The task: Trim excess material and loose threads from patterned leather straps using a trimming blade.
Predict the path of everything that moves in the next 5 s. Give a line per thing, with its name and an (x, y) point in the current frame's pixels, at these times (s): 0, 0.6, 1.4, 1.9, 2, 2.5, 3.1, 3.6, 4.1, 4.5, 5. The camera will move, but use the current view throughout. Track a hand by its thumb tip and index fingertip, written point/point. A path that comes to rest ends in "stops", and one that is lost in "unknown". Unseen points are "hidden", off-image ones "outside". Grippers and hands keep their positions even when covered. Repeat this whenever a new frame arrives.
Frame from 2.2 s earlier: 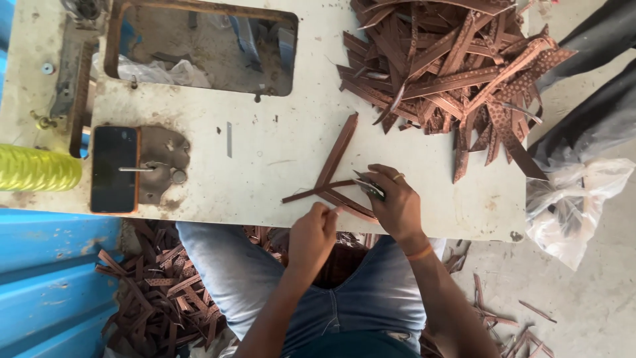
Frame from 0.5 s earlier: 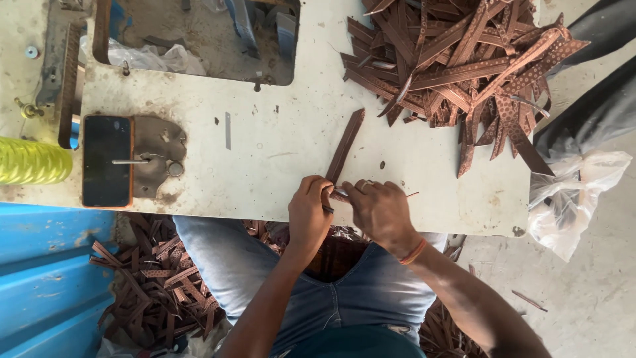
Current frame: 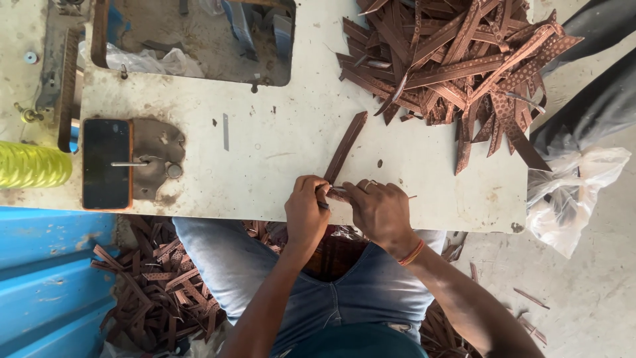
thread snips: (341, 191) (352, 195) (334, 187) (367, 196) (355, 189) (383, 182) (428, 180) (366, 194) (364, 193) (349, 194) (342, 194)
brown V-shaped leather strap: (330, 179) (329, 178) (326, 177) (332, 182) (335, 177) (321, 181) (341, 188) (333, 182) stops
left hand: (324, 186)/(324, 186) (323, 184)/(321, 184) (326, 190)/(323, 187) (326, 186)/(323, 185) (325, 190)/(324, 185) (312, 189)/(307, 179) (329, 197)/(332, 182) (336, 201)/(332, 180) (327, 193)/(327, 189) stops
right hand: (352, 197)/(344, 186) (349, 195)/(355, 178) (346, 194)/(342, 187) (350, 196)/(358, 178) (352, 195)/(357, 177) (368, 177)/(369, 170) (411, 167)/(408, 160) (356, 190)/(355, 179) (352, 194)/(355, 176) (352, 199)/(355, 190) (348, 198)/(348, 191)

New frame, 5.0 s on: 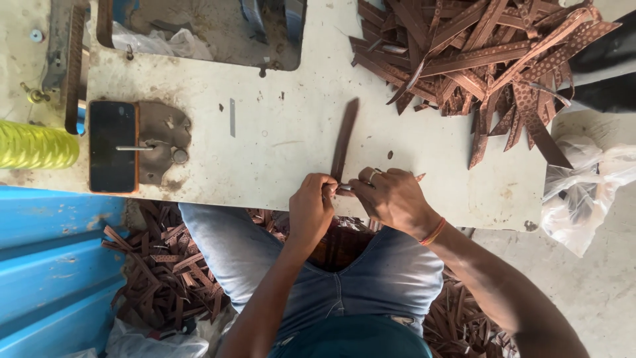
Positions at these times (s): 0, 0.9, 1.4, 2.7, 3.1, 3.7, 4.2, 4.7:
thread snips: (347, 187) (347, 188) (372, 184) (367, 184) (364, 188) (370, 190) (367, 147) (420, 120)
brown V-shaped leather strap: (337, 177) (337, 178) (344, 179) (347, 174) (344, 177) (350, 176) (170, 263) hidden
left hand: (331, 186)/(331, 183) (332, 192)/(333, 185) (330, 187)/(330, 183) (326, 184)/(329, 181) (320, 187)/(322, 182) (334, 221)/(334, 219) (312, 223)/(298, 214) (329, 230)/(327, 223)
right hand: (353, 191)/(353, 185) (352, 191)/(350, 183) (363, 189)/(376, 181) (359, 188)/(368, 179) (356, 195)/(361, 176) (366, 193)/(371, 180) (357, 142)/(355, 129) (399, 100)/(450, 79)

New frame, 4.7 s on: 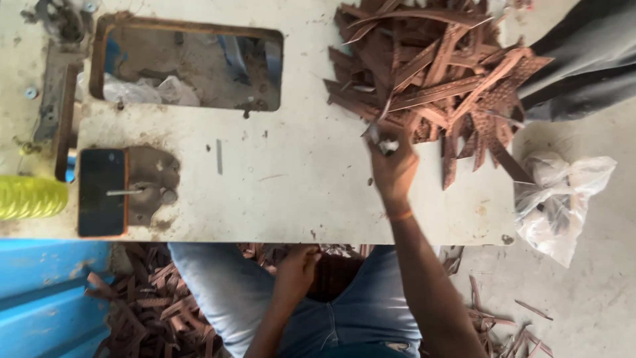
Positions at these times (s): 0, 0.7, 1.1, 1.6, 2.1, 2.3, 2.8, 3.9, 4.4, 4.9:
thread snips: (388, 146) (340, 227) (340, 206) (348, 203) (357, 213) (340, 212) (334, 207) (334, 204) (345, 209) (344, 207)
brown V-shaped leather strap: (380, 117) (317, 207) (313, 201) (324, 196) stops
left hand: (318, 255)/(315, 249) (309, 218)/(291, 207) (315, 207)/(302, 189) (336, 214)/(326, 203) (321, 204)/(321, 203) (319, 202)/(320, 202) (319, 202)/(320, 203) (320, 204)/(319, 202) (318, 204)/(318, 202) (313, 202)/(315, 201)
right hand: (367, 130)/(409, 109) (330, 223)/(328, 220) (345, 211)/(344, 198) (341, 209)/(341, 196) (340, 213)/(346, 194) (342, 217)/(339, 204) (338, 208)/(335, 203) (337, 206)/(337, 201) (341, 212)/(343, 195) (346, 209)/(342, 196)

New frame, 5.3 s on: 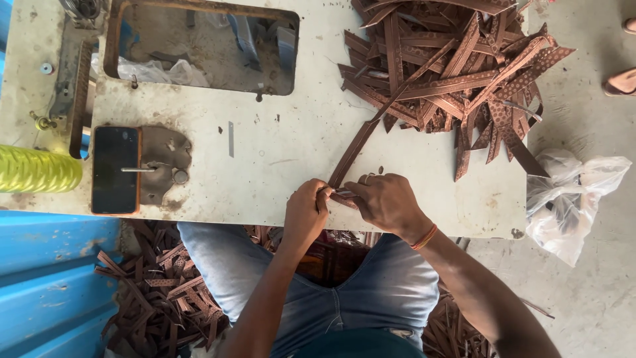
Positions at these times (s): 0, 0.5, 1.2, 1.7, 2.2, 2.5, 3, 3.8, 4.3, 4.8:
thread snips: (345, 194) (354, 196) (344, 192) (339, 192) (338, 189) (362, 193) (356, 196) (350, 201) (354, 199) (347, 200)
left hand: (325, 190)/(327, 190) (323, 191)/(325, 191) (321, 189)/(320, 191) (319, 189)/(321, 190) (319, 189)/(322, 191) (320, 190)/(322, 192) (317, 193)/(319, 193) (320, 195)/(319, 196) stops

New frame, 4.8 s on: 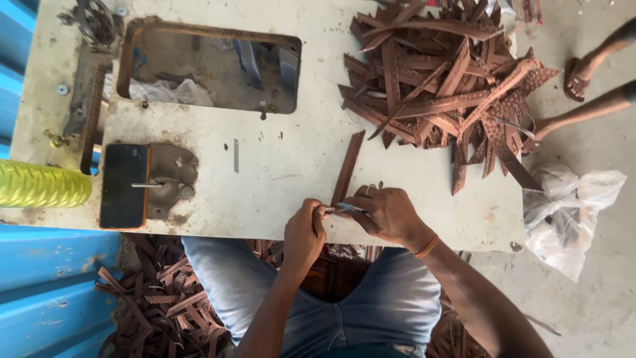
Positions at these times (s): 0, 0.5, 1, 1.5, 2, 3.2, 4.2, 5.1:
thread snips: (349, 208) (353, 208) (361, 201) (342, 209) (343, 208) (371, 217) (351, 178) (362, 184)
brown V-shaped leather strap: (338, 201) (340, 196) (333, 200) (333, 200) (333, 200) (273, 218) (145, 305) hidden
left hand: (321, 209)/(320, 208) (317, 204)/(318, 205) (311, 209)/(311, 206) (312, 210)/(311, 207) (312, 210)/(311, 209) (254, 224)/(267, 223) (307, 251)/(303, 234) (340, 212)/(337, 203)
right hand: (347, 214)/(344, 203) (354, 213)/(358, 201) (356, 209)/(361, 185) (342, 214)/(339, 198) (341, 214)/(336, 203) (363, 219)/(368, 212) (340, 174)/(337, 161) (367, 188)/(367, 178)

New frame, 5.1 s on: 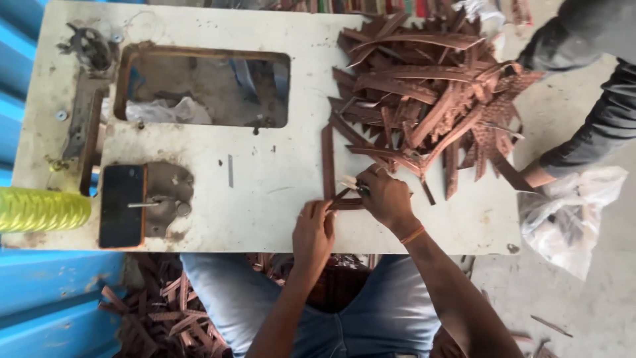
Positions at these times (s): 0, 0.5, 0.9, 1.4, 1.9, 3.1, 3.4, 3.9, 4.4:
thread snips: (356, 186) (371, 197) (371, 209) (366, 210) (364, 211) (363, 218) (344, 214) stops
left hand: (334, 215)/(331, 206) (332, 206)/(330, 199) (324, 201)/(325, 197) (331, 202)/(331, 203) (339, 199)/(333, 200) (329, 216)/(327, 213) stops
right hand: (360, 190)/(360, 180) (351, 204)/(361, 183) (352, 215)/(360, 191) (352, 215)/(359, 193) (355, 215)/(360, 197) (352, 222)/(356, 204) (353, 220)/(349, 207) (345, 223)/(345, 212) (345, 225)/(345, 213)

